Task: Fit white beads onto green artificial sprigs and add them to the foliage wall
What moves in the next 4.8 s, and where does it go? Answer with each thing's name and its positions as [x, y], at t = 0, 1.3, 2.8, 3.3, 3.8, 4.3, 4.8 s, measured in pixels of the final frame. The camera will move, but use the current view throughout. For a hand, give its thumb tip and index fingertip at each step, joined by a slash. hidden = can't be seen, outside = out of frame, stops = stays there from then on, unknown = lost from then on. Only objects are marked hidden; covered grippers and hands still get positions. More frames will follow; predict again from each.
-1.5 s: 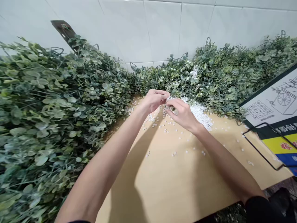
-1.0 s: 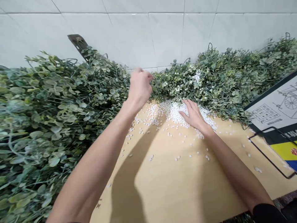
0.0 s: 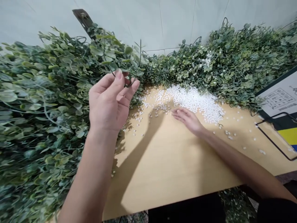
green artificial sprig: [129, 63] [179, 115] [181, 119] [183, 124] [183, 129] [182, 132] [182, 132]
left hand: [126, 74]/[124, 77] [177, 117]/[175, 115] [178, 118]/[178, 118] [181, 121]/[179, 119] [182, 122]/[181, 124] [182, 121]/[179, 127] [182, 121]/[179, 127]
right hand: [176, 114]/[173, 114] [192, 105]/[188, 109] [197, 111]/[192, 110] [190, 113]/[193, 110] [188, 119]/[188, 114] [186, 122]/[187, 117] [185, 122]/[187, 117]

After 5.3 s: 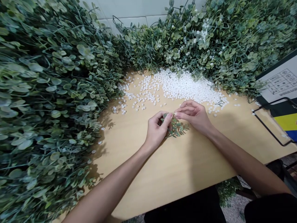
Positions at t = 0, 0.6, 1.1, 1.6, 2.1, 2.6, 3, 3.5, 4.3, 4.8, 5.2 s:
green artificial sprig: [175, 126] [176, 127] [175, 128] [174, 128] [174, 128] [174, 122] [173, 121] [171, 120] [169, 120] [170, 123] [171, 124]
small white bead: [174, 114] [175, 116] [175, 117] [176, 117] [174, 117] [170, 116] [168, 114] [170, 113] [165, 111] [166, 113] [166, 114]
small white bead: hidden hidden hidden hidden hidden hidden hidden [181, 109] [179, 115] stops
left hand: [174, 114]/[172, 120] [176, 116]/[173, 120] [175, 116]/[173, 120] [177, 117]/[174, 121] [177, 117]/[174, 121] [178, 117]/[169, 110] [180, 119]/[173, 119] [180, 119]/[175, 117] [176, 116]/[171, 113] [176, 116]/[176, 117] [176, 116]/[176, 119]
right hand: [177, 116]/[181, 108] [177, 120]/[181, 113] [175, 121]/[180, 114] [176, 121]/[180, 113] [175, 122]/[180, 114] [183, 108]/[179, 104] [185, 106]/[179, 105] [182, 108]/[185, 102] [181, 113]/[183, 108] [180, 113]/[183, 109] [179, 115]/[183, 110]

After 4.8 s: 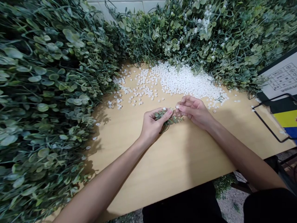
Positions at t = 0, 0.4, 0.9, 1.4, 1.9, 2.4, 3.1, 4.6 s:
small white bead: [177, 107] [177, 108] [176, 109] [175, 110] [174, 111] [174, 112] [174, 111] [174, 114]
left hand: [174, 111]/[174, 113] [174, 112]/[174, 114] [175, 113]/[173, 116] [175, 112]/[173, 118] [174, 112]/[172, 118] [175, 113]/[172, 118] [174, 112]/[172, 117] [176, 114]/[173, 120]
right hand: [179, 108]/[182, 104] [178, 110]/[182, 105] [177, 112]/[181, 107] [177, 114]/[182, 108] [177, 114]/[183, 110] [177, 116]/[182, 112] [175, 115]/[182, 108] [179, 118]/[184, 109]

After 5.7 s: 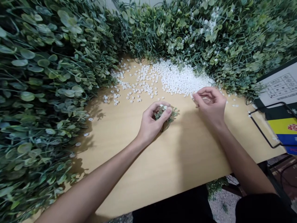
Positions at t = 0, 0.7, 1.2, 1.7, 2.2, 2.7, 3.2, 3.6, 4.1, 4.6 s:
green artificial sprig: [166, 115] [163, 114] [163, 113] [169, 123] [163, 117] stops
small white bead: [161, 106] [154, 109] [154, 108] [164, 118] [156, 112] [156, 110] [156, 111] [156, 111] [157, 112] [158, 113]
small white bead: [165, 108] [156, 107] [157, 106] [168, 117] [160, 110] stops
small white bead: hidden hidden hidden hidden [176, 101] [178, 109] [176, 111] [176, 112] [175, 113] [174, 114]
left hand: [173, 110]/[170, 108] [174, 111]/[167, 108] [171, 110]/[166, 110] [184, 129]/[180, 125] [174, 112]/[177, 118] [173, 112]/[172, 118] [173, 113]/[171, 119] [173, 112]/[170, 120] [175, 112]/[170, 121] [175, 112]/[171, 121]
right hand: [193, 96]/[198, 94] [195, 99]/[192, 97] [194, 98]/[191, 97] [161, 100]/[156, 98] [178, 101]/[181, 97] [180, 112]/[183, 105] [178, 114]/[181, 108] [178, 114]/[181, 108] [176, 116]/[182, 109] [176, 119]/[182, 112]

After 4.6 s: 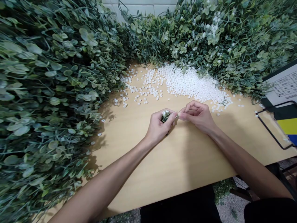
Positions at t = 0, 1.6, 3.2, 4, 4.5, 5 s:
green artificial sprig: hidden hidden hidden outside [154, 80] [161, 96]
green artificial sprig: hidden hidden hidden outside [157, 59] [172, 109]
left hand: [180, 113]/[175, 121] [170, 105]/[175, 107] [174, 107]/[178, 109] [171, 105]/[171, 103] [163, 103]/[148, 95] [158, 101]/[160, 102]
right hand: [181, 119]/[186, 112] [236, 108]/[241, 98] [153, 56]/[156, 47] outside [149, 52]/[151, 44] [170, 105]/[173, 87]

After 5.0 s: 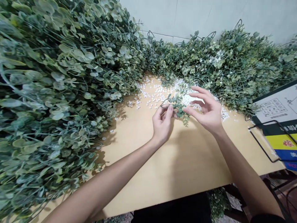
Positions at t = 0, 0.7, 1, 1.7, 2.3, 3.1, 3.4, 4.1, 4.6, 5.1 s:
green artificial sprig: [176, 103] [177, 103] [184, 106] [183, 106] [179, 103] [182, 107] [178, 107] [179, 108] stops
green artificial sprig: [183, 115] [186, 111] [188, 122] [190, 119] [199, 110] [164, 90] stops
left hand: [173, 107]/[172, 108] [172, 106]/[171, 108] [179, 111]/[178, 113] [178, 110]/[176, 111] [174, 108]/[173, 109] [180, 112]/[176, 104] [179, 110]/[171, 105] [180, 110]/[173, 107] stops
right hand: [184, 111]/[188, 97] [192, 115]/[194, 110] [184, 121]/[182, 113] [187, 117]/[186, 111] [203, 107]/[203, 107] [188, 116]/[183, 112] [194, 124]/[194, 124] [187, 195]/[173, 188] [195, 188]/[185, 182] [190, 195]/[179, 190]

